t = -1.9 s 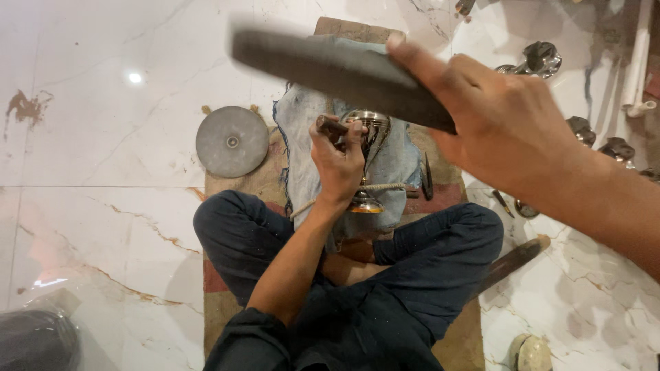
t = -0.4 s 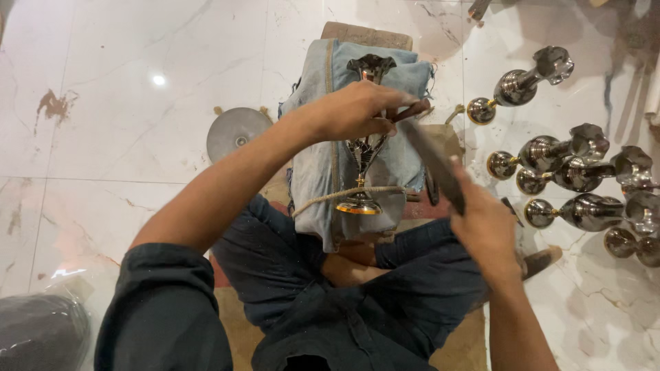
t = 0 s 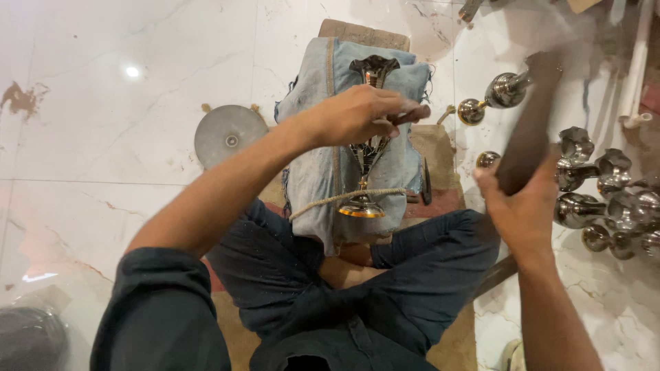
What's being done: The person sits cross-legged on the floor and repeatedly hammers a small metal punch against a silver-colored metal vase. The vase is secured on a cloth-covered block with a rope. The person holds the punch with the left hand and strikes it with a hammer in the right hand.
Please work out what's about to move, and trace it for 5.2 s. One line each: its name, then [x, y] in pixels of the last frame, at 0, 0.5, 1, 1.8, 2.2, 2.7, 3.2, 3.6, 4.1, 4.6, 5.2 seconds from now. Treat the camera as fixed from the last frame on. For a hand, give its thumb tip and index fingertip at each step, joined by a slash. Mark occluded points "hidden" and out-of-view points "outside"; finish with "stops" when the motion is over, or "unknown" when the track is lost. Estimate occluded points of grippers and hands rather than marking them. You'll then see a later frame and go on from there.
small metal punch: [409, 115] [358, 115] [340, 124] [363, 105] [382, 108] [400, 107] [414, 132] [415, 171] [422, 123] [409, 122] [225, 132]
dark bar-shaped hammer stick: [526, 144] [448, 94] [411, 81] [461, 92] [480, 111] [447, 166] [546, 170] [476, 236] [440, 194] [470, 168] [403, 262]
left hand: [395, 133]/[427, 106] [377, 123]/[365, 107] [366, 122]/[349, 120] [376, 120]/[369, 105] [386, 129]/[388, 103] [389, 132]/[410, 99] [399, 150]/[431, 126] [393, 166]/[408, 164] [401, 139]/[432, 116] [395, 129]/[424, 113] [238, 124]/[220, 116]
right hand: [482, 170]/[544, 126] [489, 99]/[427, 43] [430, 90]/[347, 28] [499, 117]/[450, 55] [486, 141]/[485, 74] [452, 205]/[455, 153] [472, 192]/[508, 179] [449, 214]/[471, 207] [432, 224]/[466, 189] [477, 201]/[511, 161] [391, 260]/[401, 240]

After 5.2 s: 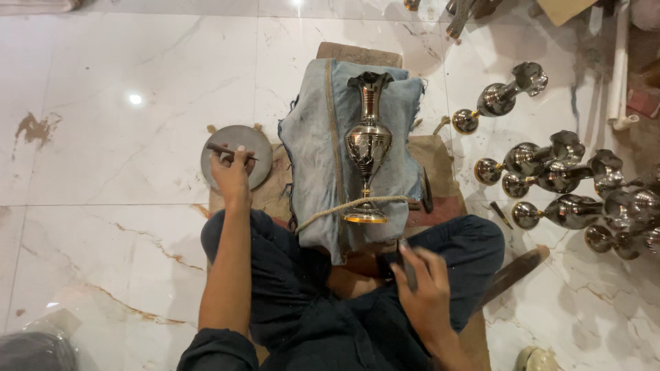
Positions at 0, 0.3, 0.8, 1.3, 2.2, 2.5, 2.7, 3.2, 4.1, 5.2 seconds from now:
small metal punch: [229, 151] [226, 157] [233, 154] [339, 109] [356, 108] [354, 119] [355, 117] [359, 117] [351, 63] [408, 159]
dark bar-shaped hammer stick: [408, 271] [411, 274] [413, 279] [416, 283] [437, 72] [452, 101] [453, 107] [452, 103] [489, 158] [426, 212]
left hand: [242, 143]/[225, 137] [238, 144]/[220, 138] [245, 144]/[229, 137] [356, 130]/[345, 96] [371, 126]/[361, 96] [370, 130]/[359, 118] [370, 129]/[360, 113] [372, 127]/[363, 102] [368, 89]/[361, 61] [386, 165]/[406, 163]
right hand: [397, 269]/[405, 249] [359, 218]/[352, 208] [380, 218]/[382, 209] [417, 302]/[428, 270] [494, 114]/[451, 56] [471, 93]/[413, 51] [495, 115]/[426, 73] [474, 124]/[446, 57] [451, 197]/[492, 157] [400, 238]/[439, 213]

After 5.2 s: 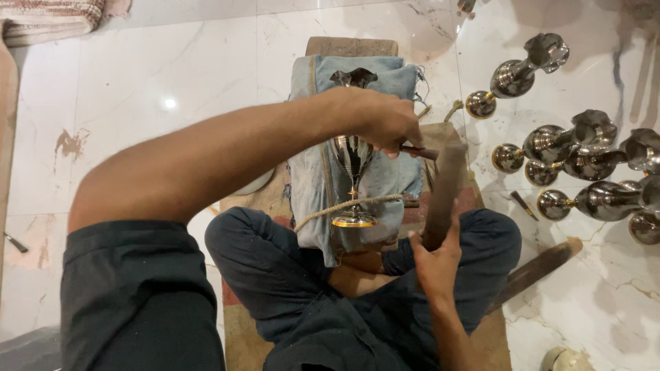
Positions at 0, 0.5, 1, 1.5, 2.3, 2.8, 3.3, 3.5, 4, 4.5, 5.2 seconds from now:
small metal punch: [415, 150] [414, 122] [365, 106] [413, 117] [417, 155] [402, 115] [369, 112] [357, 123] [405, 118] [418, 135] [400, 121]
dark bar-shaped hammer stick: [440, 204] [493, 179] [476, 85] [439, 174] [458, 227] [520, 129] [457, 112] [452, 130] [468, 150] [498, 182] [504, 165]
left hand: [391, 158]/[413, 155] [395, 135]/[413, 121] [373, 125]/[364, 104] [393, 133]/[407, 117] [393, 160]/[409, 155] [392, 134]/[404, 109] [376, 128]/[370, 107] [371, 128]/[360, 117] [394, 139]/[415, 106] [400, 149]/[413, 136] [389, 140]/[403, 119]
right hand: [413, 232]/[454, 205] [456, 199]/[496, 153] [512, 141]/[480, 75] [449, 209]/[454, 161] [423, 230]/[469, 208] [486, 162]/[529, 120] [507, 150]/[457, 82] [506, 150]/[444, 99] [467, 185]/[483, 135] [464, 208]/[503, 169] [485, 179]/[537, 124]

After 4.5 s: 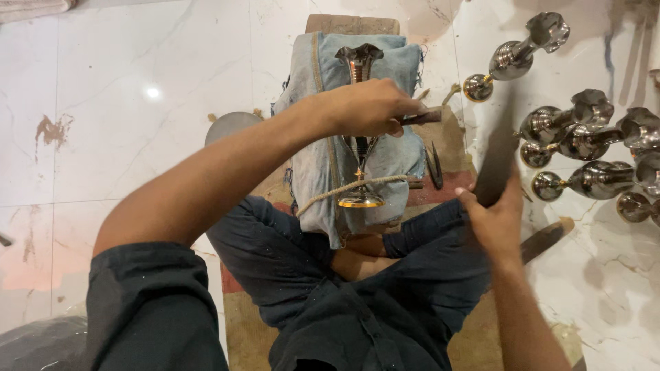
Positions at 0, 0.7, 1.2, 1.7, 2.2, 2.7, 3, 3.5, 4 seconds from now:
small metal punch: [418, 117] [401, 103] [343, 107] [363, 97] [400, 107] [409, 130] [385, 114] [335, 140] [377, 106]
dark bar-shaped hammer stick: [495, 165] [505, 146] [417, 84] [462, 109] [497, 140] [516, 177] [465, 135] [367, 117] [438, 136]
left hand: [400, 132]/[413, 119] [389, 123]/[403, 101] [366, 116]/[357, 102] [380, 111]/[377, 85] [388, 128]/[411, 98] [388, 143]/[422, 119] [386, 127]/[397, 106] [356, 130]/[343, 122] [381, 124]/[386, 94]
right hand: [461, 191]/[501, 151] [485, 160]/[538, 104] [492, 116]/[423, 67] [463, 154]/[471, 85] [481, 154]/[519, 120] [447, 200]/[490, 172] [482, 161]/[513, 110] [449, 147]/[392, 112] [476, 164]/[452, 116]

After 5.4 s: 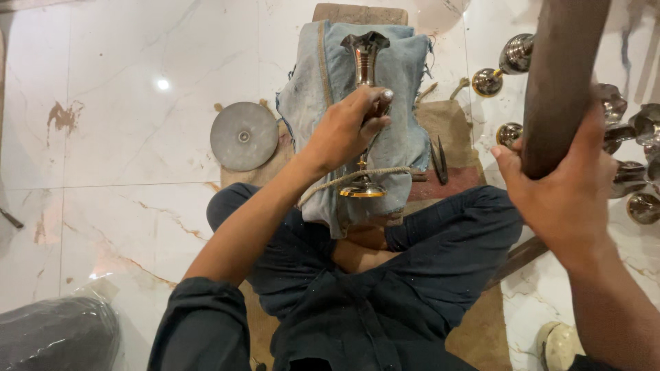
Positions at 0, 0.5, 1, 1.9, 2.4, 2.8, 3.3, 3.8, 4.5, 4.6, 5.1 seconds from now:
small metal punch: [381, 103] [400, 115] [352, 109] [408, 109] [429, 134] [431, 124] [416, 120] [343, 136] [360, 100] [354, 106] [362, 97]
dark bar-shaped hammer stick: [557, 93] [492, 166] [495, 182] [494, 154] [470, 202] [551, 215] [532, 196] [486, 176] [448, 141] [447, 133] [463, 103]
left hand: [387, 122]/[385, 95] [392, 133]/[405, 107] [378, 117]/[363, 90] [405, 129]/[416, 93] [410, 148]/[447, 126] [413, 143]/[443, 119] [405, 133]/[430, 110] [363, 136]/[347, 122] [381, 112]/[368, 85] [376, 113]/[364, 90] [373, 113]/[366, 89]
right hand: [501, 151]/[571, 86] [481, 185]/[506, 138] [468, 215]/[488, 199] [498, 198]/[530, 146] [464, 239]/[489, 216] [497, 236]/[525, 214] [493, 214]/[512, 193] [450, 203]/[466, 178] [460, 173]/[460, 115] [476, 172]/[458, 124] [509, 126]/[461, 86]

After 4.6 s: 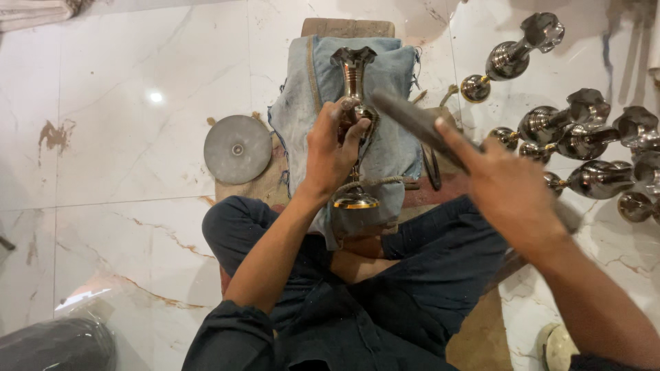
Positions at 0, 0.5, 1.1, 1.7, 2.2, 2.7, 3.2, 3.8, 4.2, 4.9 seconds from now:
small metal punch: [345, 116] [353, 108] [391, 118] [403, 115] [399, 118] [334, 102] [330, 131] [362, 98] [396, 109] [410, 113]
dark bar-shaped hammer stick: [438, 139] [452, 111] [476, 146] [478, 191] [457, 149] [450, 142] [436, 101] [516, 72] [512, 127] [431, 174]
left hand: [367, 123]/[355, 100] [365, 123]/[357, 100] [377, 139]/[402, 112] [385, 133]/[415, 104] [387, 135]/[412, 104] [361, 113]/[341, 86] [352, 119]/[338, 107] [370, 119]/[369, 85] [382, 129]/[404, 100] [389, 129]/[410, 113]
right hand: [468, 177]/[449, 130] [498, 132]/[449, 95] [462, 177]/[493, 134] [441, 217]/[493, 179] [458, 185]/[477, 138] [470, 171]/[455, 112] [480, 92]/[394, 51] [474, 103]/[524, 34] [468, 160]/[497, 113] [427, 197]/[452, 163]

